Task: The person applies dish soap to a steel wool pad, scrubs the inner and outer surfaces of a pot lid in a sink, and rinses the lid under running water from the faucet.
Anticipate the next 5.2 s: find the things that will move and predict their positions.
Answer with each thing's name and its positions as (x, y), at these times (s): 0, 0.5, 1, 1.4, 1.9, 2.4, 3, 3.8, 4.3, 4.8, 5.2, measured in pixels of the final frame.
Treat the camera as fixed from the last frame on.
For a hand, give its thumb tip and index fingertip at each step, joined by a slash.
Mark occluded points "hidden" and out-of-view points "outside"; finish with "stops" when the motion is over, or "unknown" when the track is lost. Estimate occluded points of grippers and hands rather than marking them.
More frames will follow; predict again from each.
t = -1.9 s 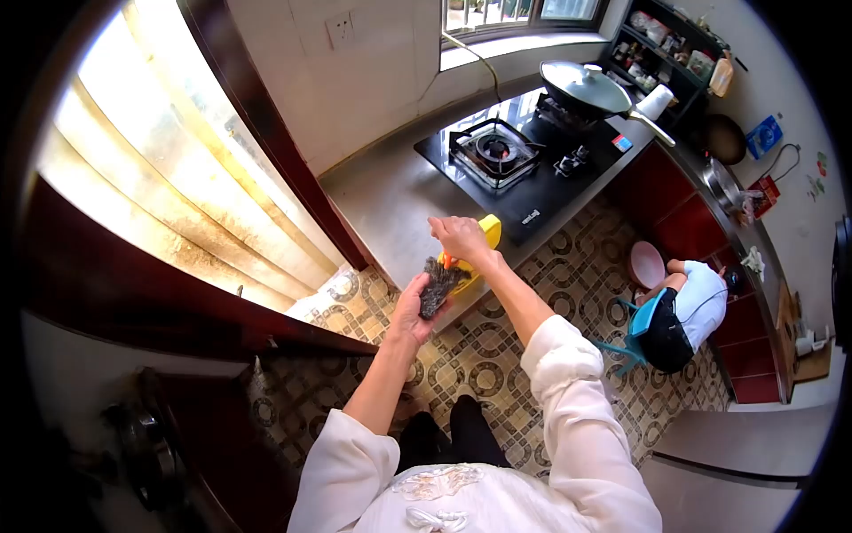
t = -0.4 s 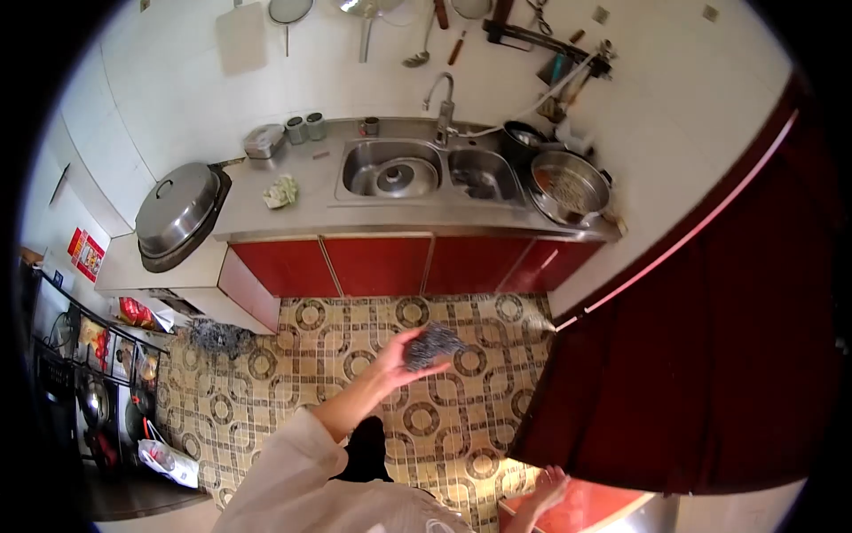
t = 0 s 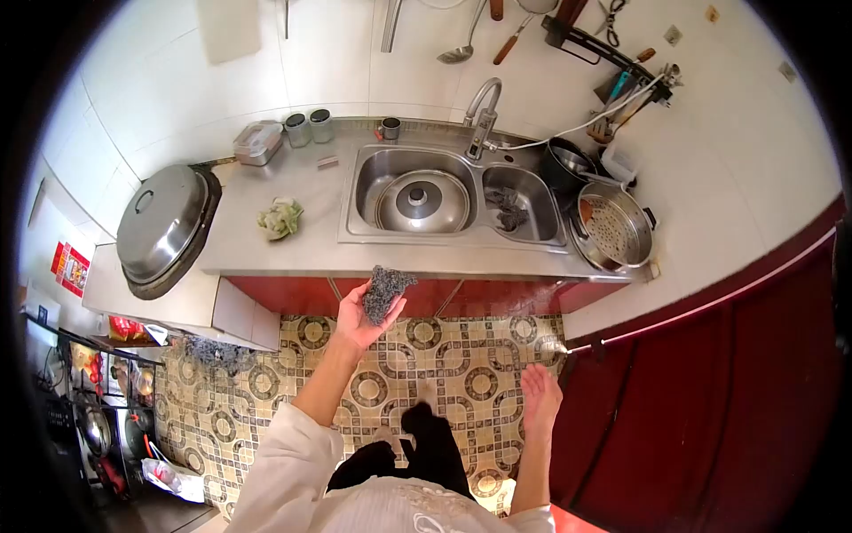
steel wool scouring pad: (385, 292) (384, 203) (394, 169) (442, 149) (445, 149) (437, 148) (442, 145) hidden hidden (383, 166) (386, 165)
round steel pot lid with black knob: (422, 204) (422, 204) (426, 198) (427, 179) (427, 171) (421, 170) (426, 173) (409, 181) stops
left hand: (368, 286)/(384, 279) (369, 198)/(379, 195) (385, 161)/(393, 162) (445, 154)/(445, 146) (451, 156)/(451, 151) (446, 151)/(443, 144) (442, 147)/(439, 141) (437, 160)/(437, 158) (410, 154)/(409, 150) (387, 169)/(384, 162) (419, 156)/(419, 151)
right hand: (548, 373)/(539, 368) (467, 210)/(464, 221) (468, 193)/(463, 203) (463, 165)/(460, 176) (461, 159)/(458, 172) (459, 157)/(458, 172) (460, 165)/(462, 177) (449, 173)/(451, 181) (453, 166)/(455, 171) stops

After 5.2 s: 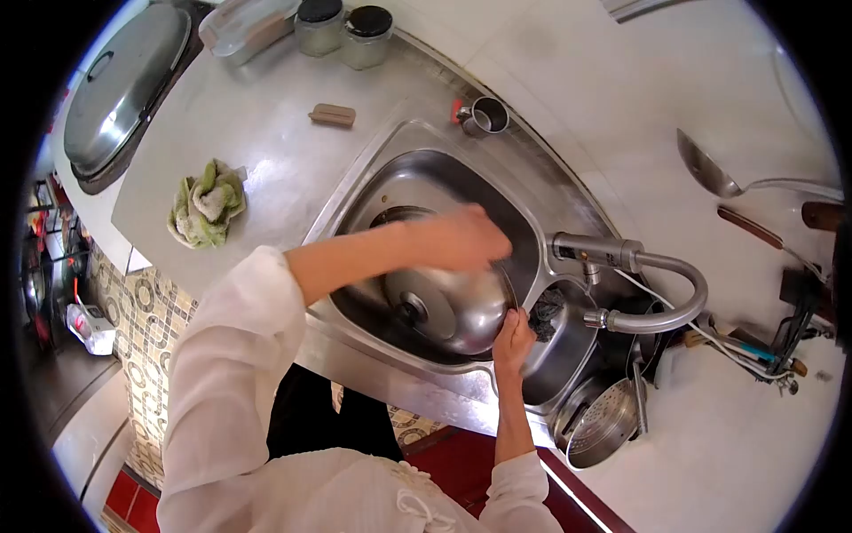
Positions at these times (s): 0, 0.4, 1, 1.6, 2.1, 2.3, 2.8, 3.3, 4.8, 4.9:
steel wool scouring pad: (420, 207) (425, 208) (434, 210) (449, 220) (510, 283) (450, 219) (449, 216) (510, 295) (475, 263) (421, 230)
left hand: (478, 258)/(487, 247) (486, 282)/(497, 268) (430, 218)/(429, 204) (438, 231)/(443, 213) (489, 277)/(498, 259) (444, 229)/(447, 210) (436, 224)/(448, 206) (491, 293)/(498, 274) (459, 273)/(467, 256) (421, 238)/(427, 220)
right hand: (513, 311)/(508, 319) (509, 304)/(504, 310) (520, 305)/(514, 310) (511, 284)/(509, 292) (520, 284)/(506, 298) (520, 277)/(509, 296) (522, 274)/(508, 291) (517, 290)/(503, 311) (518, 313)/(509, 328) (523, 310)/(511, 325)

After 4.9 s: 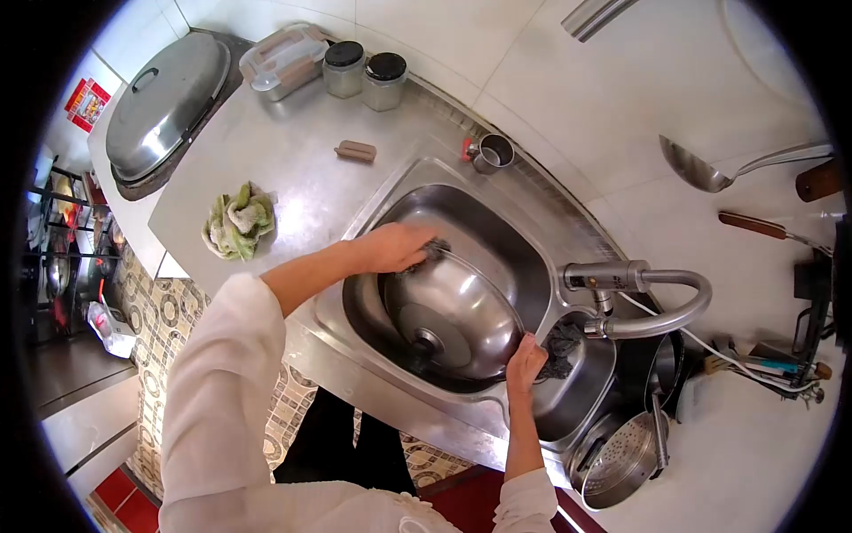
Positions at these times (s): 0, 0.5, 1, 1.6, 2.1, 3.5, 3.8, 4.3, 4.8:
steel wool scouring pad: (430, 252) (512, 325) (411, 253) (459, 268) (506, 307) (511, 320) (412, 250) (513, 305) (483, 275)
round steel pot lid with black knob: (450, 316) (439, 334) (453, 316) (448, 321) (445, 324) (444, 330) (450, 311) stops
left hand: (430, 259)/(436, 243) (486, 323)/(493, 307) (410, 259)/(413, 242) (452, 280)/(456, 259) (485, 307)/(488, 288) (489, 317)/(496, 299) (413, 255)/(418, 235) (489, 307)/(495, 288) (470, 279)/(472, 265)
right hand: (530, 333)/(520, 351) (517, 317)/(511, 335) (540, 321)/(520, 336) (521, 310)/(509, 337) (520, 307)/(510, 334) (529, 312)/(517, 332) (536, 309)/(522, 315) (530, 299)/(514, 326) (527, 297)/(512, 324)

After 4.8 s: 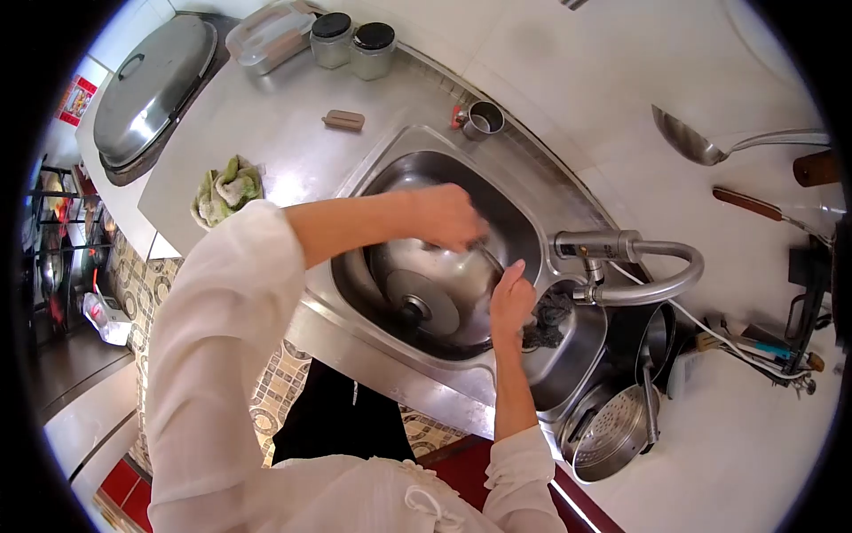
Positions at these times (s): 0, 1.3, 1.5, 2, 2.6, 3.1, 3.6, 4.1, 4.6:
steel wool scouring pad: (471, 240) (462, 221) (483, 264) (437, 200) (463, 220) (498, 264) (454, 197) (503, 291) (406, 203)
round steel pot lid with black knob: (435, 281) (449, 277) (437, 278) (446, 273) stops
left hand: (458, 244)/(460, 230) (467, 247)/(480, 222) (460, 261)/(484, 252) (450, 225)/(462, 206) (462, 235)/(474, 221) (484, 269)/(498, 257) (447, 208)/(453, 193) (499, 280)/(504, 269) (410, 200)/(407, 186)
right hand: (516, 263)/(502, 290) (512, 267)/(507, 270) (505, 272)/(500, 277) (509, 272)/(503, 276) (512, 278)/(504, 284) (518, 278)/(507, 289) (517, 285)/(506, 299) (521, 281)/(511, 290) (519, 281)/(511, 295)

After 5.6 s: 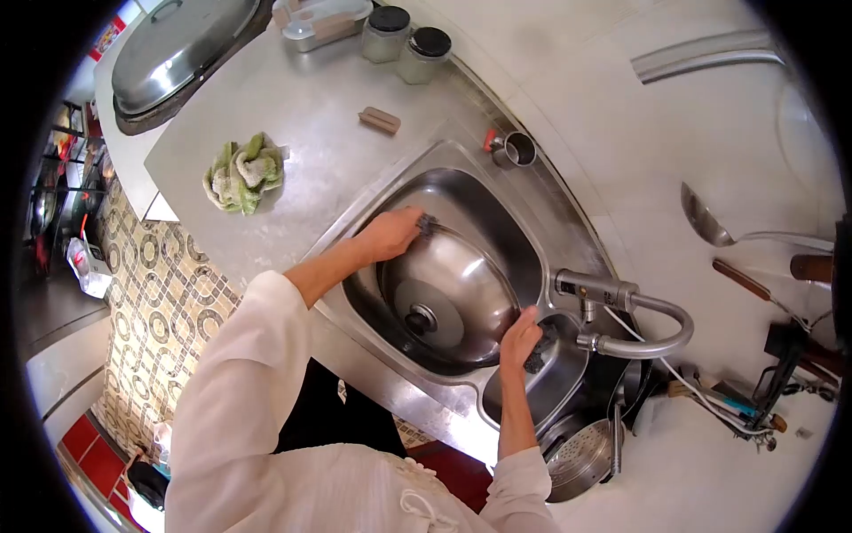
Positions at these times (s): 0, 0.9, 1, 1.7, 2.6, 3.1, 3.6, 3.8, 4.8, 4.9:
steel wool scouring pad: (423, 224) (510, 285) (513, 299) (494, 281) (442, 218) (472, 232) (437, 222) (448, 227) (475, 230) (465, 226)
left hand: (419, 232)/(420, 217) (492, 284)/(495, 272) (498, 296)/(503, 285) (474, 275)/(480, 261) (438, 230)/(447, 211) (468, 267)/(487, 256) (428, 232)/(435, 217) (442, 233)/(449, 214) (471, 244)/(468, 229) (464, 237)/(461, 223)
right hand: (530, 306)/(513, 320) (523, 304)/(508, 318) (516, 304)/(505, 319) (509, 293)/(496, 307) (514, 301)/(504, 309) (514, 289)/(507, 297) (520, 292)/(512, 298) (519, 291)/(510, 300) (510, 286)/(504, 295) (510, 284)/(504, 293)

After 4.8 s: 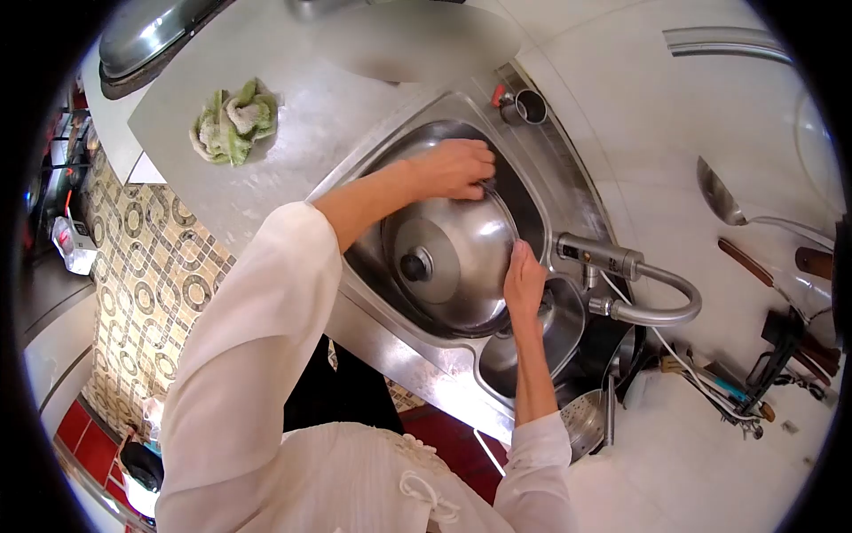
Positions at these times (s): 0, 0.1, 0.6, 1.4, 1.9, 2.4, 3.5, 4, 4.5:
steel wool scouring pad: (485, 183) (474, 178) (500, 203) (486, 194) (479, 192) (508, 219) (468, 188) (471, 186) (519, 262)
left hand: (480, 197)/(477, 181) (473, 190)/(470, 175) (481, 206)/(485, 194) (487, 204)/(498, 197) (472, 195)/(479, 179) (494, 217)/(504, 207) (466, 203)/(469, 187) (469, 201)/(467, 187) (501, 259)/(507, 239)
right hand: (519, 244)/(511, 254) (519, 242)/(511, 252) (517, 242)/(510, 255) (520, 243)/(510, 254) (522, 245)/(512, 257) (518, 249)/(508, 262) (515, 254)/(507, 269) (517, 263)/(510, 273) (515, 271)/(511, 274)

